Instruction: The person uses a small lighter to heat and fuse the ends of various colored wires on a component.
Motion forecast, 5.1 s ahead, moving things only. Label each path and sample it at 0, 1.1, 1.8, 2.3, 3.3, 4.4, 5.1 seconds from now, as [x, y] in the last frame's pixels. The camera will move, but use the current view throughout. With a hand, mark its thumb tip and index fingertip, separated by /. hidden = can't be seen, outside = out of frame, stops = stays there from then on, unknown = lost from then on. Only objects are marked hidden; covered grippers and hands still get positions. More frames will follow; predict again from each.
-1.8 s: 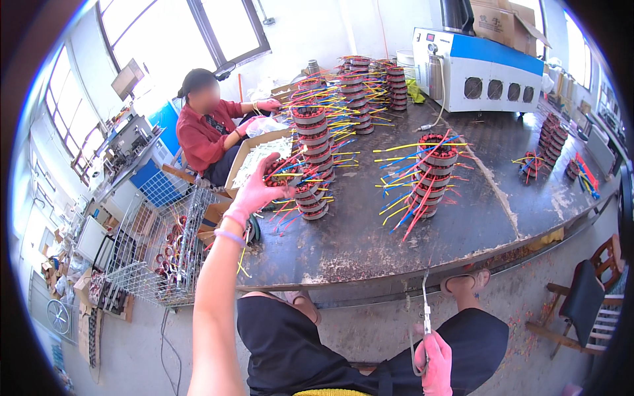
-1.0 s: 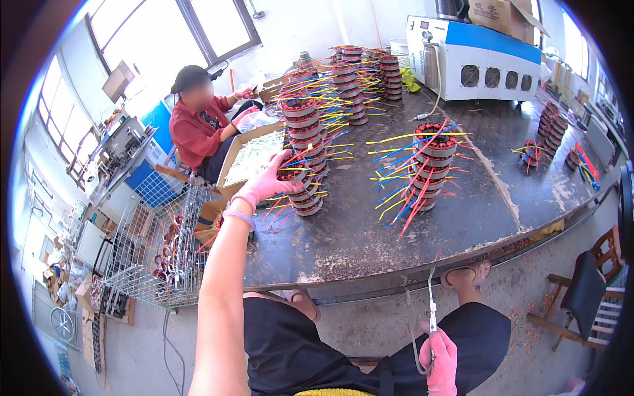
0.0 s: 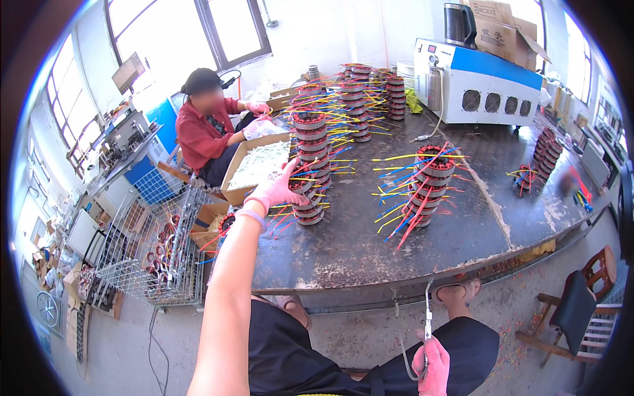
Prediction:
slim metal gas torch: [428, 324] [429, 322] [438, 320] [450, 321] [431, 327] [372, 334] [361, 336]
ring stator with colored wires: [309, 119] [309, 119] [309, 119] [328, 129] [337, 261] [320, 269] [321, 268]
left hand: [307, 205]/[298, 157] [308, 206]/[302, 157] [305, 207]/[299, 155] [353, 148]/[351, 123] [343, 284]/[347, 235] [324, 293]/[324, 243] [319, 289]/[323, 245]
right hand: [429, 340]/[425, 360] [430, 335]/[425, 354] [439, 338]/[425, 332] [449, 338]/[436, 331] [429, 345]/[418, 339] [373, 351]/[364, 349] [363, 353]/[356, 349]

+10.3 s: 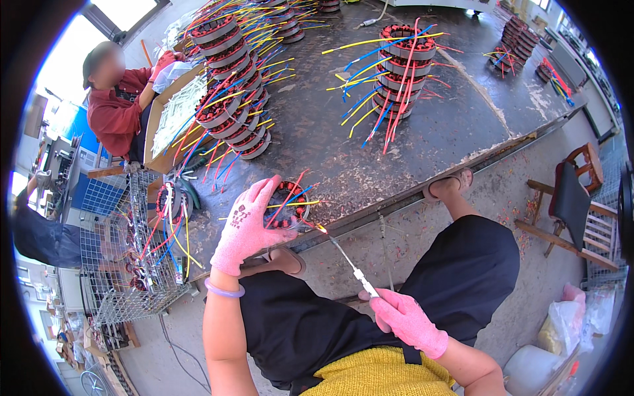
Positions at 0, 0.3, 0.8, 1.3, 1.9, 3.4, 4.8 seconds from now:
slim metal gas torch: [362, 278] [362, 278] [362, 278] [362, 278] [390, 261] [365, 271] [365, 271]
right hand: [373, 302]/[360, 297] [372, 303]/[361, 297] [373, 300]/[360, 298] [373, 301]/[359, 297] [401, 287]/[385, 281] [377, 295]/[363, 287] [376, 295]/[364, 290]

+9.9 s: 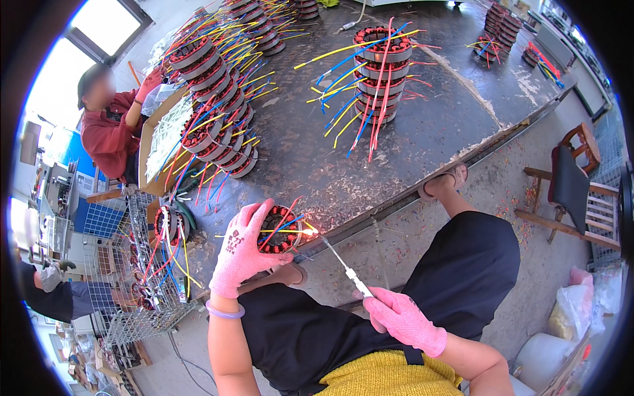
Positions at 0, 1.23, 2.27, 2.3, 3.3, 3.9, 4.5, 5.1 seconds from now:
slim metal gas torch: [355, 278] [400, 253] [354, 285] [354, 285] [358, 280] [386, 273] [364, 286] [359, 286]
ring stator with colored wires: [277, 231] [252, 226] [248, 223] [248, 223] [249, 223] [268, 225] [276, 227] [275, 227]
left hand: [289, 258]/[270, 202] [284, 248]/[224, 199] [271, 234]/[218, 202] [272, 234]/[218, 201] [275, 239]/[216, 199] [289, 250]/[254, 195] [289, 251]/[263, 198] [289, 251]/[264, 198]
right hand: [366, 300]/[354, 299] [411, 281]/[398, 281] [372, 315]/[353, 305] [371, 315]/[353, 305] [374, 307]/[362, 308] [398, 301]/[384, 292] [377, 307]/[365, 302] [371, 306]/[360, 301]

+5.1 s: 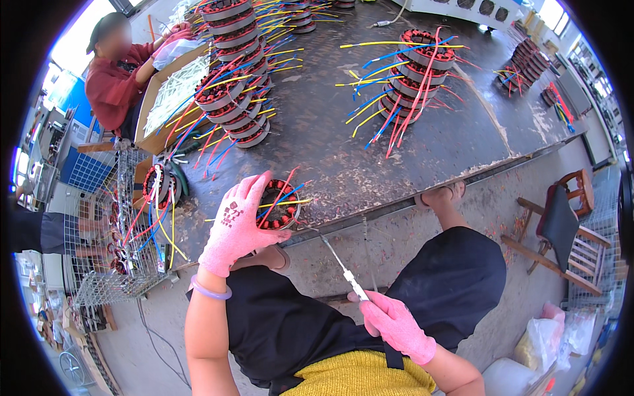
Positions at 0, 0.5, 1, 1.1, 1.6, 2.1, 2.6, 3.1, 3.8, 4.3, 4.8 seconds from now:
left hand: [285, 234]/[269, 174] [284, 235]/[267, 172] [282, 234]/[267, 172] [283, 234]/[267, 172] [282, 235]/[267, 172] [282, 234]/[266, 172] [283, 234]/[267, 173] [276, 242]/[286, 185] stops

